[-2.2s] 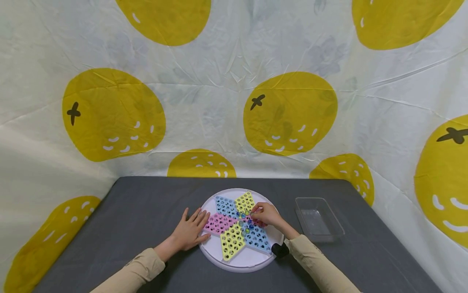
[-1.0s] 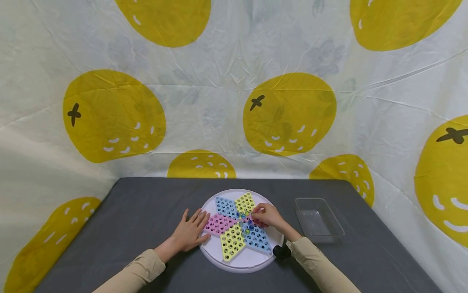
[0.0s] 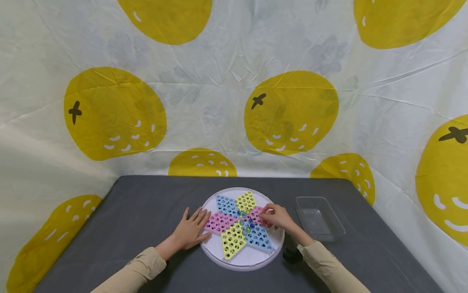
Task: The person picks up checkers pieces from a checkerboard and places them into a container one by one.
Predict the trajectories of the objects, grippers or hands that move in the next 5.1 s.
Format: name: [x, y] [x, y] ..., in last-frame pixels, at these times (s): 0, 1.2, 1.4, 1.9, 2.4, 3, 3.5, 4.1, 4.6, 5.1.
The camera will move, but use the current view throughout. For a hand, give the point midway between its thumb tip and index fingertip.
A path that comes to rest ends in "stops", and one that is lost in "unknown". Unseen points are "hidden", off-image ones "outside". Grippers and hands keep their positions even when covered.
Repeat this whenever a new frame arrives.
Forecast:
yellow glass marble: [260, 214] [287, 214] [294, 215] [302, 215] [310, 213] [318, 214] [311, 234] stops
right hand: [266, 217] [292, 216] [298, 216] [307, 218] [316, 217] [323, 217] [327, 218] [327, 217] [326, 216] [322, 214]

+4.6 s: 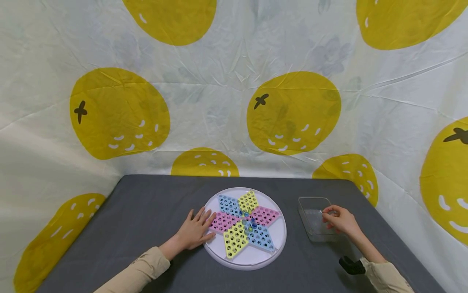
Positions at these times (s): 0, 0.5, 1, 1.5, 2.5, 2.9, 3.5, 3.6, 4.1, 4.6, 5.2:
right hand: [328, 216] [324, 214] [322, 214] [314, 213] [296, 213] [289, 215] [281, 217] [279, 218] [273, 220] [267, 222] [262, 225]

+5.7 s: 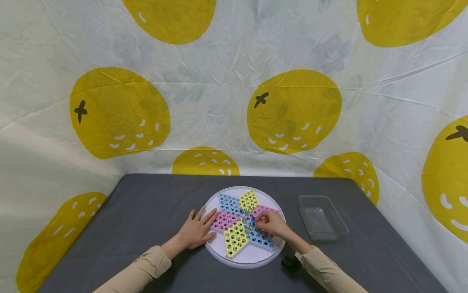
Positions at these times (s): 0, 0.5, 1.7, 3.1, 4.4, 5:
blue glass marble: [254, 223] [255, 223] [254, 223] [257, 223] [265, 222] [271, 222]
right hand: [260, 226] [260, 227] [260, 227] [262, 227] [271, 226] [275, 226]

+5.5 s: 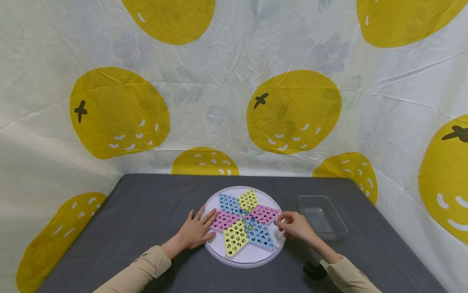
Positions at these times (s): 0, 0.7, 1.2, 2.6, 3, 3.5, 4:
blue glass marble: [276, 221] [286, 218] [294, 216] [312, 211] [317, 211] [321, 210] [323, 211]
right hand: [282, 225] [293, 221] [300, 219] [317, 213] [323, 213] [327, 213] [330, 213]

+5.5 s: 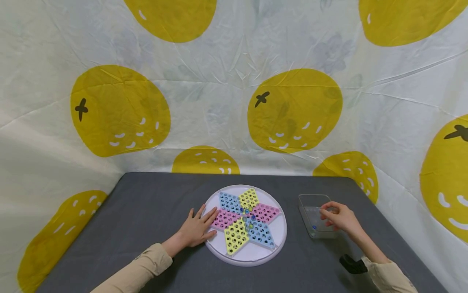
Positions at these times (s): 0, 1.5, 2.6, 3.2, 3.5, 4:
right hand: [325, 211] [310, 213] [294, 217] [284, 221] [279, 222] [271, 224]

